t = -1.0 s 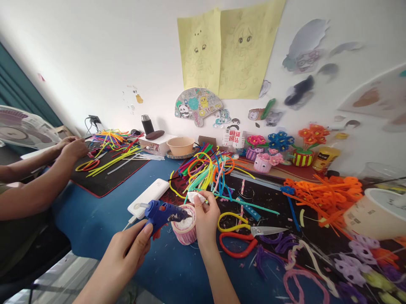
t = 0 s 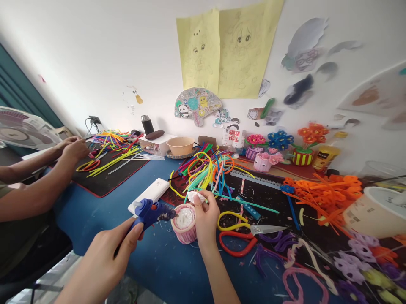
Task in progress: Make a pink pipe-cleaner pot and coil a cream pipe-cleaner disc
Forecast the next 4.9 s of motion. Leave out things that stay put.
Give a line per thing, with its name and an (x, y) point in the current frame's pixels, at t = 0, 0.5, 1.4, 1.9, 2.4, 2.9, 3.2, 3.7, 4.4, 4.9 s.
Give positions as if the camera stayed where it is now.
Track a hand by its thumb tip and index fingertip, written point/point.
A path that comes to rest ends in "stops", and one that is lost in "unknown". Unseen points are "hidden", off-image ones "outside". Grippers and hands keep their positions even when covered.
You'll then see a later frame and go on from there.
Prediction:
blue hot glue gun: (150, 214) (155, 211) (152, 214) (147, 216) (148, 220) (146, 219) (139, 221) (159, 223) (143, 231) (143, 231)
white tissue wad: (196, 197) (195, 197) (195, 197) (194, 197) (194, 198) (195, 198) (196, 198) (199, 196) (210, 220) (206, 223)
left hand: (148, 226)/(141, 247) (156, 223)/(148, 242) (151, 228)/(146, 240) (147, 233)/(143, 238) (144, 234)/(142, 229) (136, 225)/(135, 245) (135, 232)/(135, 221) (145, 226)/(155, 215) (203, 217)/(205, 217) (199, 220)/(199, 223)
right hand: (197, 194)/(196, 195) (197, 194)/(197, 195) (197, 195)/(195, 195) (196, 195)/(195, 196) (195, 195)/(194, 195) (196, 195)/(195, 196) (196, 195)/(196, 196) (201, 194)/(201, 194) (216, 216)/(213, 212) (207, 225)/(208, 215)

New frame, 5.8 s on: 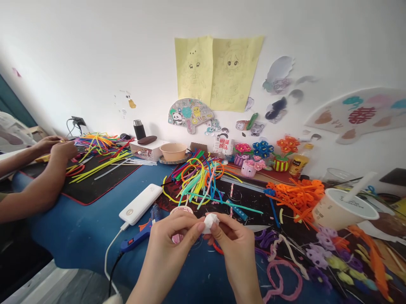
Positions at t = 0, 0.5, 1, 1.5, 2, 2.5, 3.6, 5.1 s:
white tissue wad: (210, 222) (210, 223) (208, 223) (201, 222) (199, 221) (202, 223) (202, 223) (184, 205)
left hand: (206, 223)/(207, 239) (206, 222)/(208, 226) (202, 220)/(204, 226) (200, 221)/(199, 228) (198, 219)/(198, 212) (204, 220)/(201, 216) (205, 218)/(197, 227) (180, 207)/(183, 207)
right hand: (208, 222)/(205, 218) (209, 217)/(206, 215) (208, 218)/(207, 216) (205, 219)/(202, 211) (206, 218)/(203, 210) (205, 220)/(205, 213) (207, 222)/(204, 216) (188, 233)/(199, 200)

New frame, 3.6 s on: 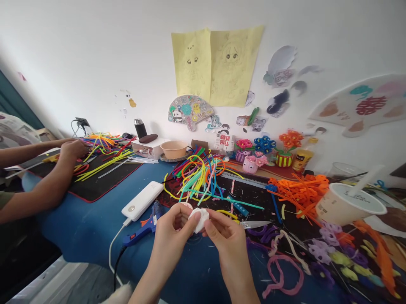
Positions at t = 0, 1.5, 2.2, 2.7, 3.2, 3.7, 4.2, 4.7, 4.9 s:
pink pipe-cleaner pot: (184, 215) (182, 220) (184, 217) (184, 217) (183, 216) (182, 217) (182, 216) (194, 212) (231, 217)
white tissue wad: (200, 219) (183, 201) (183, 211) (183, 213) (183, 212) (182, 213) (181, 212) (192, 209) (226, 215)
left hand: (202, 213)/(195, 222) (179, 202)/(182, 203) (182, 218)/(184, 221) (170, 226)/(187, 224) (165, 220)/(185, 213) (164, 225)/(184, 216) (165, 231)/(187, 214) (179, 226)/(201, 209) (214, 222)/(232, 209)
right hand: (205, 217)/(202, 211) (187, 228)/(198, 196) (180, 233)/(189, 203) (179, 232)/(181, 209) (181, 231)/(184, 206) (182, 232)/(185, 210) (182, 232)/(189, 203) (189, 224)/(199, 203) (215, 223)/(227, 206)

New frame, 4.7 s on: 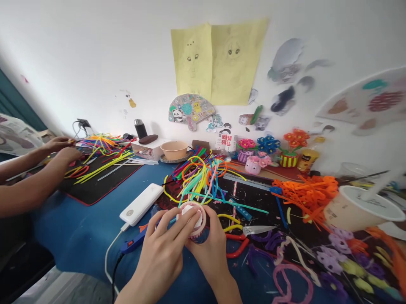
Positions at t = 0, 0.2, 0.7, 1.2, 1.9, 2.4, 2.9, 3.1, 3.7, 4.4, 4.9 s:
pink pipe-cleaner pot: (194, 221) (229, 227) (256, 218) (256, 186) (252, 192) (252, 192) (254, 194) (256, 190) (253, 191) (252, 192) (255, 194)
white tissue wad: (192, 215) (229, 222) (256, 218) (255, 187) (252, 194) (252, 194) (254, 196) (256, 193) (255, 195) (256, 197) (255, 198)
left hand: (178, 234)/(202, 216) (216, 230)/(235, 216) (264, 209)/(248, 195) (263, 181)/(254, 171) (255, 182)/(252, 177) (253, 181)/(251, 176) (256, 184)/(253, 177) (256, 187)/(248, 174) (254, 187)/(245, 178) (256, 190)/(247, 182) (254, 187)/(248, 178)
right hand: (190, 231)/(199, 208) (216, 230)/(230, 212) (247, 225)/(266, 202) (264, 186)/(259, 173) (257, 190)/(254, 181) (257, 189)/(254, 182) (257, 190)/(255, 182) (261, 190)/(260, 180) (267, 188)/(266, 185) (267, 195)/(267, 196) (263, 193)/(257, 182)

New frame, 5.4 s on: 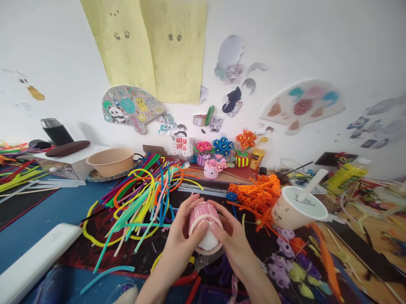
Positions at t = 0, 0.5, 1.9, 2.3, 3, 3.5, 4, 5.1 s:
white tissue wad: (207, 236) (206, 236) (207, 226) (209, 226) (207, 233) (206, 234) (210, 225) (207, 232)
right hand: (209, 223)/(208, 204) (209, 223)/(207, 205) (215, 218)/(215, 207) (215, 223)/(217, 201) (207, 229)/(208, 208) (205, 233)/(208, 209) (211, 224)/(212, 207) (207, 220)/(212, 208)

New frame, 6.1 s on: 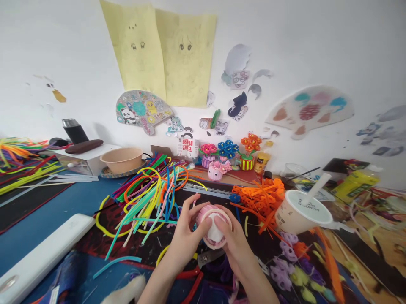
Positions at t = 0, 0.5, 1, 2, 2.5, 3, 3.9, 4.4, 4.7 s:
pink pipe-cleaner pot: (214, 225) (215, 224) (213, 224) (216, 223) (212, 228) (213, 229) (218, 233) (218, 234) (225, 234)
white tissue wad: (215, 228) (217, 226) (215, 226) (216, 226) (210, 230) (210, 231) (217, 237) (218, 238) (225, 237)
left hand: (209, 216)/(200, 198) (210, 218)/(203, 197) (210, 217)/(202, 199) (214, 217)/(213, 204) (208, 217)/(209, 206) (208, 215)/(210, 207) (217, 223)/(220, 208) (217, 223)/(221, 208) (221, 228)/(221, 206)
right hand: (215, 216)/(214, 209) (217, 215)/(216, 208) (211, 220)/(215, 207) (230, 209)/(221, 201) (228, 208)/(218, 213) unknown

